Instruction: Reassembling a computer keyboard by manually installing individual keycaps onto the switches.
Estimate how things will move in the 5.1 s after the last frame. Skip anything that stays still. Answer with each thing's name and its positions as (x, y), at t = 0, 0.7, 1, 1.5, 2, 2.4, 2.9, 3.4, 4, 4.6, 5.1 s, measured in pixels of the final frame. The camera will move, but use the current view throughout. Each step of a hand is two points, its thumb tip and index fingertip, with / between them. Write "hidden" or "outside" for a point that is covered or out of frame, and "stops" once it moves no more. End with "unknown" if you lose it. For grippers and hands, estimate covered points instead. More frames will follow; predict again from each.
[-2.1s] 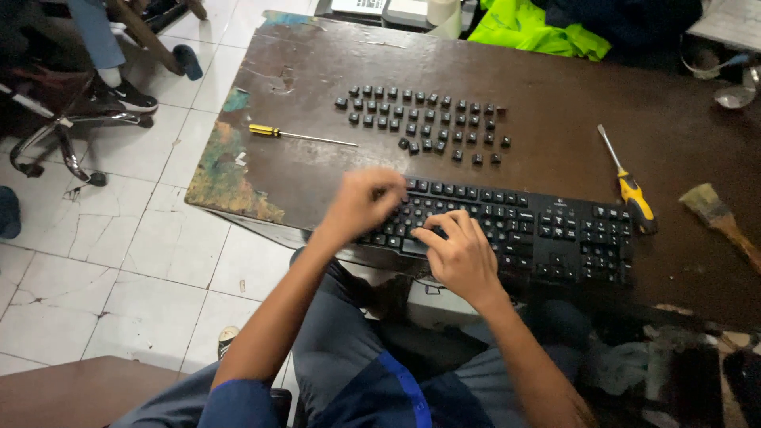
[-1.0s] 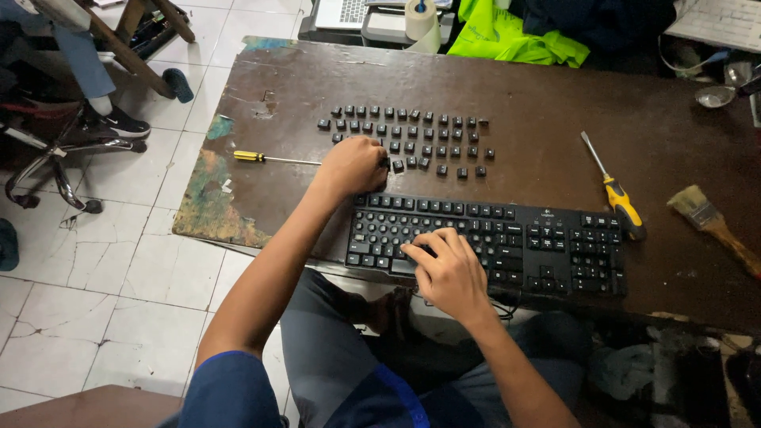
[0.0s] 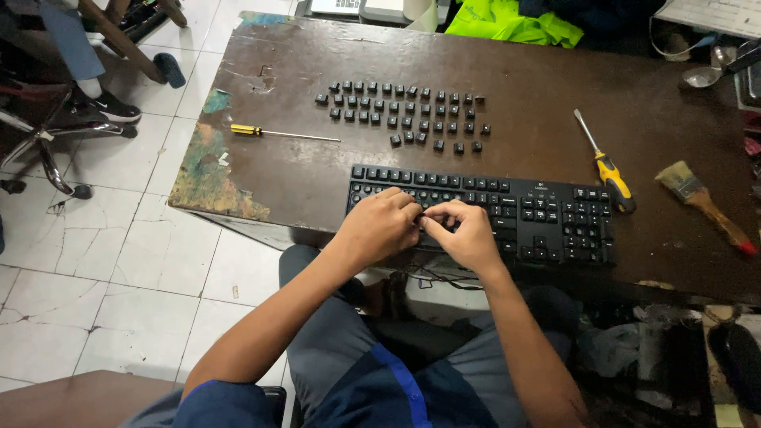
black keycap: (395, 140) (395, 140) (395, 140) (395, 140) (395, 140) (394, 140) (409, 222) hidden hidden hidden hidden
left hand: (414, 233)/(411, 215) (411, 230)/(406, 217) (407, 232)/(406, 220) (405, 225)/(407, 220) (386, 144)/(387, 128) (395, 144)/(393, 135) (422, 235)/(419, 223) (419, 231)/(415, 223) (421, 216)/(428, 212) (418, 234)/(418, 221) (403, 144)/(406, 129)
right hand: (424, 222)/(424, 216) (434, 205)/(428, 197) (435, 207)/(430, 197) (432, 206)/(427, 202) (438, 208)/(432, 204) (437, 209)/(431, 205) (445, 204)/(437, 200) stops

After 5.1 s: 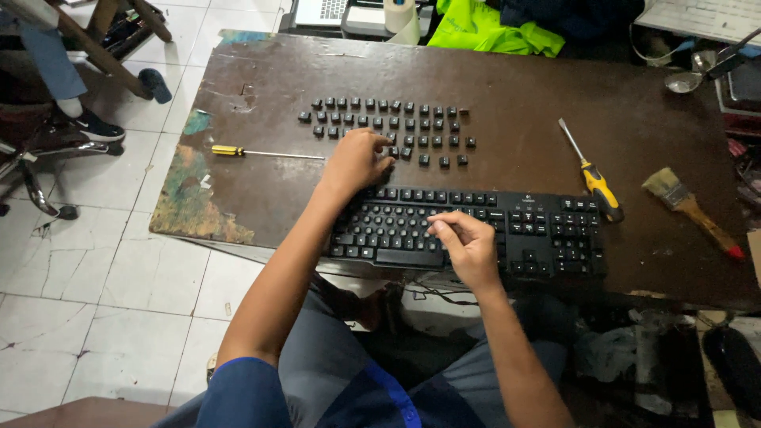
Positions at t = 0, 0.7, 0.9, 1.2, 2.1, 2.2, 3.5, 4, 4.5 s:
black keycap: (394, 151) (412, 246) (416, 248) (419, 245) (423, 246) (422, 246) hidden hidden hidden
black keycap: (407, 152) (407, 152) (407, 152) (407, 152) (407, 152) (407, 152) (407, 152) (405, 155) (414, 245)
left hand: (389, 160)/(391, 145) (405, 257)/(411, 241) (408, 255)/(412, 243) (412, 253)/(416, 239) (417, 255)/(417, 241) (415, 253)/(417, 241) (401, 189)/(401, 181) (403, 164)/(410, 159) (429, 253)/(436, 247)
right hand: (436, 222)/(427, 218) (436, 219)/(430, 212) (427, 225)/(422, 220) (428, 241)/(424, 237) (424, 250)/(425, 243) (424, 251)/(427, 243) (438, 243)/(436, 239) (440, 237)/(436, 238) (457, 228)/(448, 226)

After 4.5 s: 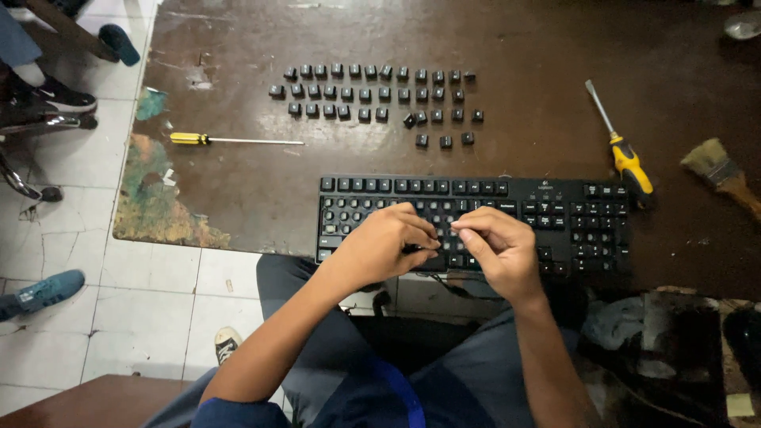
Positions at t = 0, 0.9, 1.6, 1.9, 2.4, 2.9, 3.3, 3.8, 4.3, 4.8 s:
black keycap: (422, 140) (422, 140) (422, 140) (421, 142) (437, 238) (427, 248) (448, 249) hidden hidden hidden
left hand: (430, 255)/(437, 248) (432, 253)/(425, 258) (419, 147)/(425, 144) (417, 145)/(416, 151) (445, 250)/(452, 234) (427, 257)/(431, 241) (449, 260)/(453, 243) (443, 251)/(446, 238) (446, 248)/(444, 233) (446, 222)/(447, 208)
right hand: (463, 229)/(452, 227) (460, 231)/(451, 230) (460, 232)/(450, 231) (459, 232)/(451, 231) (475, 228)/(464, 227) (535, 180)/(532, 177) (533, 181)/(525, 178) stops

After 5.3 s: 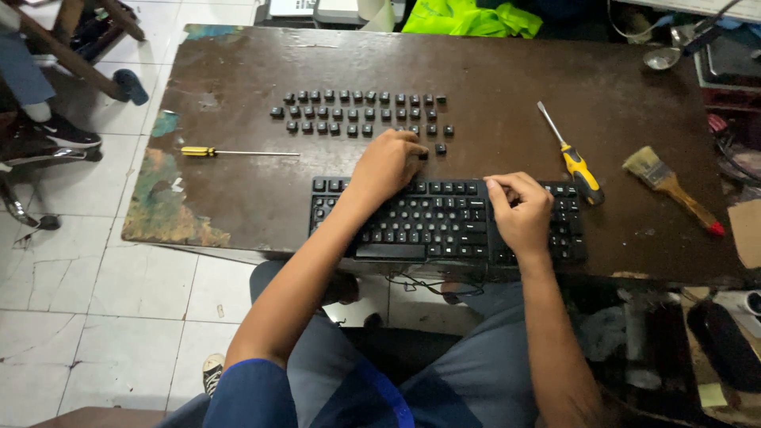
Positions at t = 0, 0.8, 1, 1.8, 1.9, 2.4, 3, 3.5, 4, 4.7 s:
black keycap: (422, 153) (432, 207) (431, 237) hidden hidden hidden hidden hidden hidden hidden
black keycap: (440, 149) (440, 149) (440, 149) (440, 149) (440, 149) (444, 153) (457, 223) (458, 225) (446, 241) hidden
left hand: (416, 166)/(424, 156) (431, 214)/(437, 202) (431, 244)/(438, 235) (427, 256)/(429, 250) (427, 254)/(431, 249) (428, 257)/(434, 243) (430, 271)/(432, 247) (420, 274)/(427, 244) (391, 258)/(384, 205) (381, 242)/(374, 202)
right hand: (491, 181)/(486, 178) (491, 180)/(484, 178) (489, 180)/(484, 178) (467, 173)/(462, 162) (454, 162)/(450, 144) (443, 163)/(439, 149) (455, 226)/(456, 216) (456, 228)/(456, 220) (447, 243)/(447, 240) (449, 241)/(445, 239)

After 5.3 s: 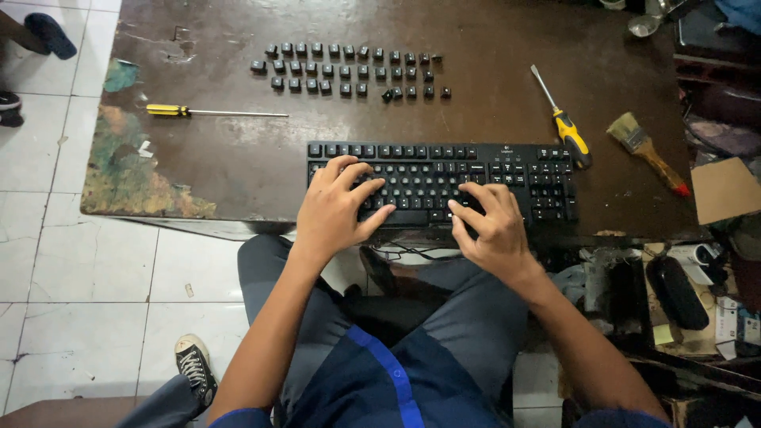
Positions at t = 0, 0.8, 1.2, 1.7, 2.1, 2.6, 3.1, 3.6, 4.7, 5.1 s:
black keycap: (446, 92) (446, 92) (446, 92) (446, 92) (446, 92) (445, 96) (447, 101) (447, 107) (460, 190) hidden
left hand: (389, 208)/(382, 185) (421, 201)/(403, 148) (418, 202)/(393, 143) (413, 201)/(400, 143) (412, 204)/(400, 151) (411, 198)/(405, 154) (409, 199)/(405, 159) stops
right hand: (456, 215)/(451, 206) (469, 152)/(468, 131) (430, 203)/(451, 156) (426, 210)/(440, 164) (450, 100)/(453, 75) (444, 103)/(443, 94) (447, 107)/(444, 96) (448, 110)/(441, 102) (460, 197)/(457, 194) (460, 201)/(457, 195)

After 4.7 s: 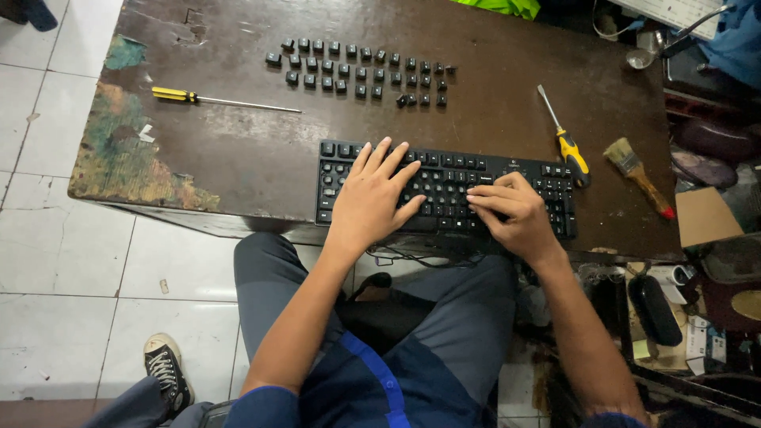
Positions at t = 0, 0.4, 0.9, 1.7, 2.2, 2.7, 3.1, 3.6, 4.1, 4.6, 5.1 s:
black keycap: (441, 101) (441, 101) (441, 101) (440, 112) (458, 195) (457, 200) hidden hidden hidden hidden hidden
right hand: (470, 204)/(468, 201) (469, 208)/(466, 202) (469, 141)/(463, 143) (440, 118)/(437, 110) (459, 201)/(456, 195) (457, 204)/(455, 198) (458, 207)/(453, 197) (457, 202)/(454, 197) (456, 201)/(452, 196) (454, 135)/(451, 119) (426, 109)/(418, 100)

